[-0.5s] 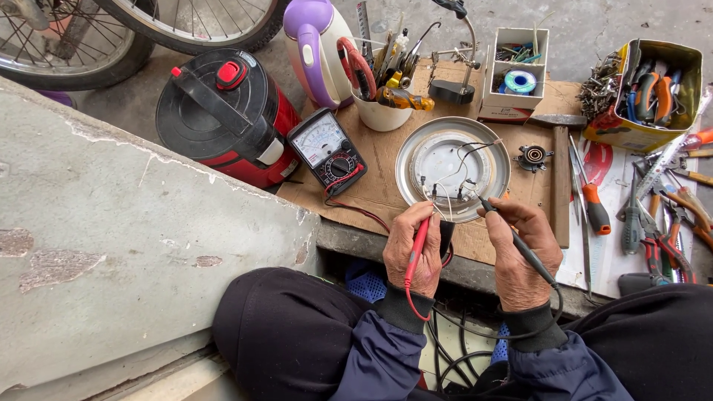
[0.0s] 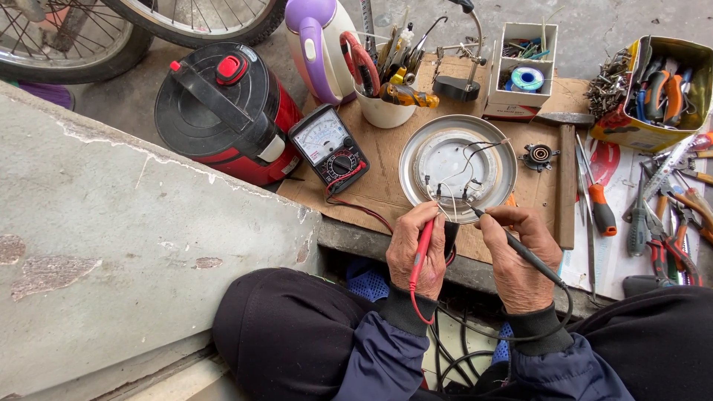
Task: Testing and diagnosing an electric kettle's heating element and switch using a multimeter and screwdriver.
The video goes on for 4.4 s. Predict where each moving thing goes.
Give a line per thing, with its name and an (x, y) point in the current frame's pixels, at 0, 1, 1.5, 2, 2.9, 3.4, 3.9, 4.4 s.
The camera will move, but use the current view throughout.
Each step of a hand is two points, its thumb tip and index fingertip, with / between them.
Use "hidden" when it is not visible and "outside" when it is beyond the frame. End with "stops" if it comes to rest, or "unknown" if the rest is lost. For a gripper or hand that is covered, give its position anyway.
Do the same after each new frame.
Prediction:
black multimeter probe: (516, 245) (515, 246) (513, 243) (519, 242) (515, 244) (517, 245) (517, 247) (493, 235)
right hand: (484, 214)/(490, 211) (484, 215)/(490, 211) (485, 215)/(488, 212) (486, 214)/(489, 214) (483, 212)/(488, 213) (482, 215)/(487, 213) (479, 215)/(481, 215) (454, 211)/(455, 208)

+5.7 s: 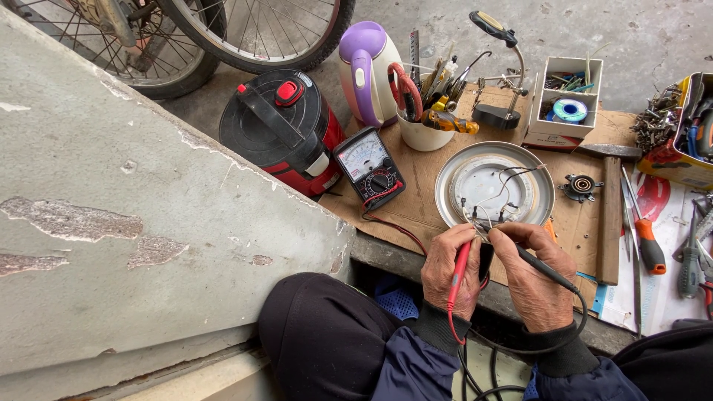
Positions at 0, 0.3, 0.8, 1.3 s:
black multimeter probe: (534, 262) (549, 268) (554, 273) (554, 272)
right hand: (496, 235)/(496, 235) (514, 236)/(516, 236) (519, 236)/(528, 237) (520, 237)/(529, 237)

